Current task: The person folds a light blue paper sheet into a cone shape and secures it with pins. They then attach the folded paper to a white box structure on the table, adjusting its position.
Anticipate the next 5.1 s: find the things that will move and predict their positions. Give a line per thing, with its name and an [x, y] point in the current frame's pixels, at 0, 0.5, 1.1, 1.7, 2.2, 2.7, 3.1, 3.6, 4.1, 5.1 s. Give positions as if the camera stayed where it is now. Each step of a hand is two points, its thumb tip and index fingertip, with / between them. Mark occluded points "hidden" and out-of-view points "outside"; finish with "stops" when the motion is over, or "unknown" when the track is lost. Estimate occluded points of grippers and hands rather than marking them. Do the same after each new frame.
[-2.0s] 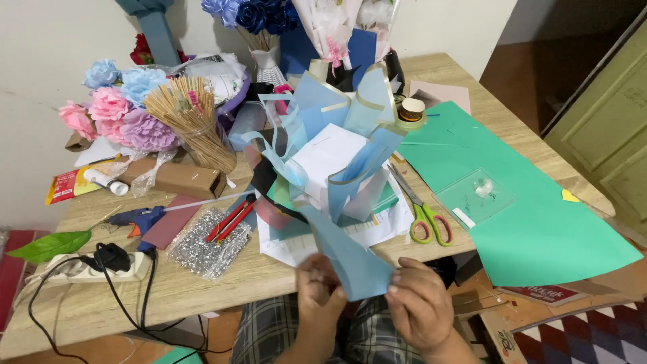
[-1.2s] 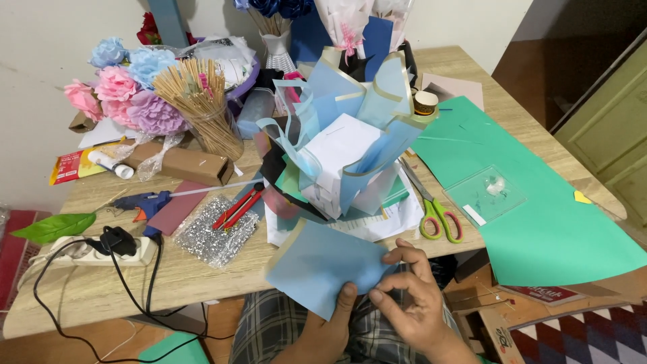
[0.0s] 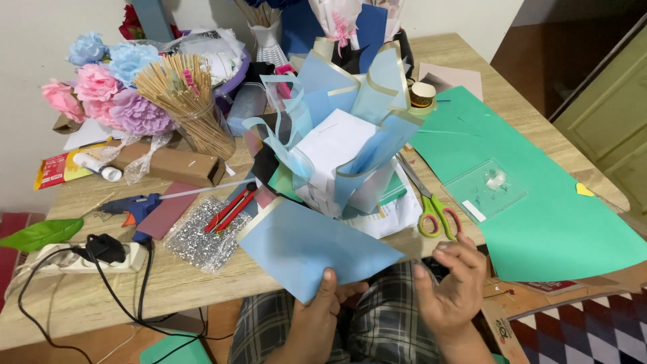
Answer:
light blue paper sheet with gold edge: [311, 251] [330, 269] [355, 265] [378, 300] [373, 269] [365, 265] [370, 276] [375, 294] [350, 269] [355, 262]
left hand: [326, 268]/[325, 251] [343, 277]/[330, 260] [343, 277]/[289, 228] [365, 282]/[370, 283] [340, 274]/[338, 281] [345, 272]/[348, 278] [357, 275]/[358, 273] [349, 279]/[355, 286] [323, 265]/[326, 270] [328, 258]/[331, 261]
right hand: [420, 264]/[438, 254] [420, 264]/[428, 237] [405, 266]/[402, 263] [401, 281]/[394, 278] [466, 270]/[458, 269] [397, 291]/[398, 258] [388, 277]/[384, 275] [397, 288]/[392, 284] [514, 175]/[516, 174] [510, 192]/[493, 191]

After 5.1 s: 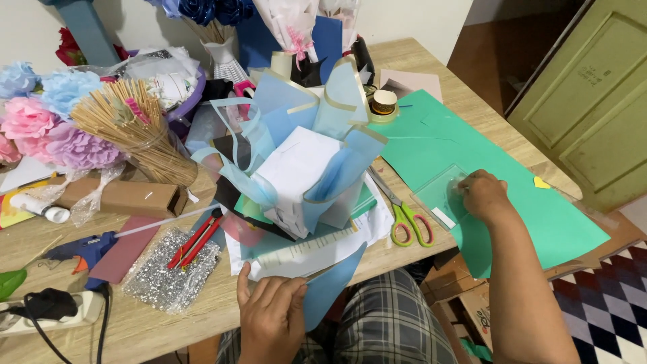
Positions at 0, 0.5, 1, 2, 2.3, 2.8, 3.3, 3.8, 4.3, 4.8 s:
light blue paper sheet with gold edge: [329, 286] [322, 287] [326, 289] [335, 334] [338, 334] [339, 340] [346, 317] [359, 311] [351, 316] [344, 315]
left hand: [300, 285]/[304, 288] [290, 288]/[298, 290] [293, 289]/[298, 282] [336, 309]/[336, 331] [338, 312]/[351, 304] [339, 317]/[351, 304] [340, 317]/[351, 314] [346, 313]/[312, 273] [342, 312]/[346, 312] [320, 297]/[321, 308]
right hand: [475, 190]/[460, 190] [455, 180]/[472, 179] [369, 287]/[376, 259] [350, 316]/[350, 296] [346, 311]/[345, 299] [344, 311]/[349, 306] [368, 295]/[369, 296] [364, 300]/[363, 310] [362, 294]/[360, 303] [430, 208]/[427, 209]

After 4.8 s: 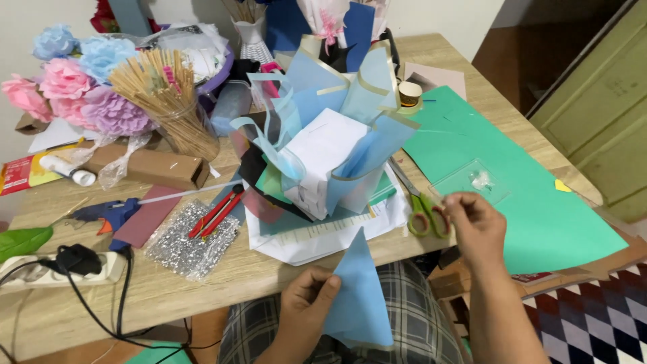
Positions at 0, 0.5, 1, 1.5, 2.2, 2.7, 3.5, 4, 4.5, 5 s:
light blue paper sheet with gold edge: [359, 296] [358, 289] [349, 285] [354, 294] [385, 258] [378, 264] [362, 274] [360, 278] [359, 286] [355, 284]
left hand: [336, 277]/[336, 288] [336, 274]/[335, 281] [327, 268]/[329, 277] [330, 275]/[335, 277] [351, 292]/[341, 261] [323, 281]/[318, 281] [325, 266]/[355, 266] [341, 277]/[348, 268] [353, 288]/[353, 316] [341, 284]/[355, 301]
right hand: [450, 200]/[447, 201] [486, 196]/[484, 196] [451, 195]/[461, 187] [370, 297]/[373, 256] [401, 280]/[430, 248] [387, 284]/[423, 246] [371, 294]/[396, 249] [388, 288]/[395, 256] [373, 292]/[387, 272] [373, 288]/[383, 271]

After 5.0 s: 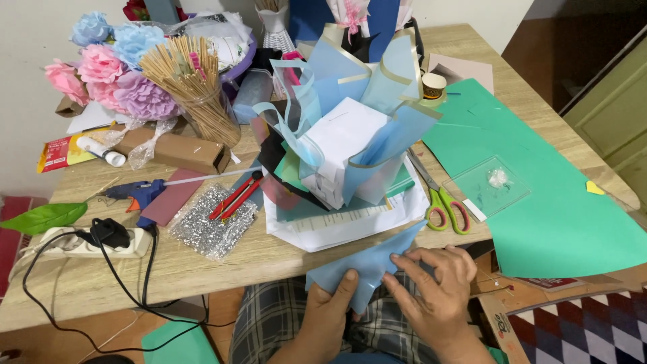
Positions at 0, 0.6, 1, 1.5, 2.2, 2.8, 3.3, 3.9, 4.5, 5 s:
light blue paper sheet with gold edge: [366, 269] [374, 274] [376, 269] [379, 270] [382, 271] [379, 267] [358, 272] [354, 272] [357, 271] [307, 249]
left hand: [353, 268]/[366, 286] [356, 273]/[372, 270] [359, 272]/[375, 274] [363, 276]/[377, 275] [366, 276]/[381, 277] [362, 271]/[374, 266] [354, 273]/[360, 279] [353, 279]/[354, 256] [358, 280]/[363, 261] [316, 259]/[315, 244]
right hand: [384, 273]/[395, 258] [396, 275]/[430, 251] [391, 268]/[390, 268] [395, 264]/[399, 264] [397, 270]/[398, 268] [404, 268]/[436, 266] [394, 274]/[393, 270] [395, 279]/[395, 274] [401, 274]/[402, 271] [494, 239]/[494, 237]

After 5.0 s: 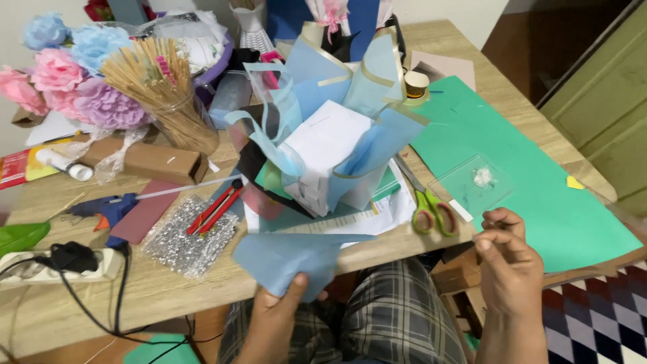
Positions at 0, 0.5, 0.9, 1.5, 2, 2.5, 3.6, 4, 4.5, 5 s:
light blue paper sheet with gold edge: [291, 260] [308, 264] [316, 263] [329, 272] [350, 278] [342, 263] [316, 282] [311, 274] stops
left hand: [301, 271]/[300, 254] [311, 270]/[312, 249] [317, 273]/[327, 259] [316, 273]/[330, 260] [332, 278]/[348, 272] [337, 292]/[354, 276] [349, 293]/[346, 285] [351, 295]/[349, 284] [350, 290]/[350, 285] [348, 290]/[347, 275]
right hand: [481, 241]/[481, 239] [488, 184]/[486, 188] [491, 183]/[495, 177] [486, 184]/[507, 164] [385, 267]/[389, 241] [373, 275]/[386, 242] [378, 300]/[373, 288] [371, 296]/[368, 283] [366, 304]/[373, 279] [378, 293]/[386, 261]

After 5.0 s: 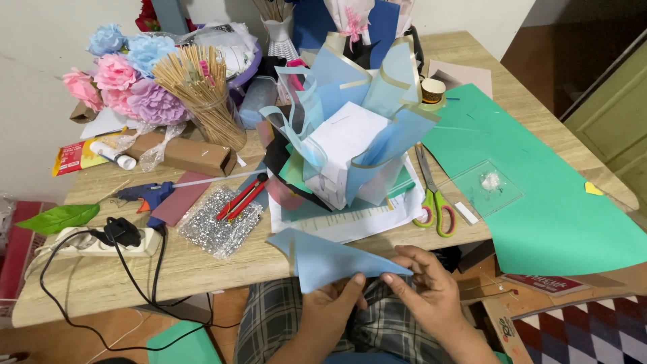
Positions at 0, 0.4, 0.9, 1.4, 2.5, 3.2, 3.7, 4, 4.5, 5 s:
light blue paper sheet with gold edge: [331, 260] [333, 275] [333, 263] [353, 225] [378, 245] [385, 227] [382, 222] [377, 222] [368, 222] [356, 222]
left hand: [361, 275]/[360, 263] [379, 286]/[382, 267] [370, 290]/[369, 279] [372, 275]/[364, 288] [341, 275]/[341, 248] [343, 284]/[359, 276] [344, 287]/[358, 273] [343, 285]/[355, 272] [343, 285]/[356, 275] [350, 280]/[351, 285]
right hand: [389, 279]/[398, 250] [392, 276]/[391, 260] [394, 270]/[387, 260] [381, 286]/[367, 265] [364, 289]/[365, 291] [355, 285]/[360, 285] [362, 286]/[363, 288] [357, 283]/[361, 282] [358, 286]/[363, 288] [365, 283]/[361, 288]

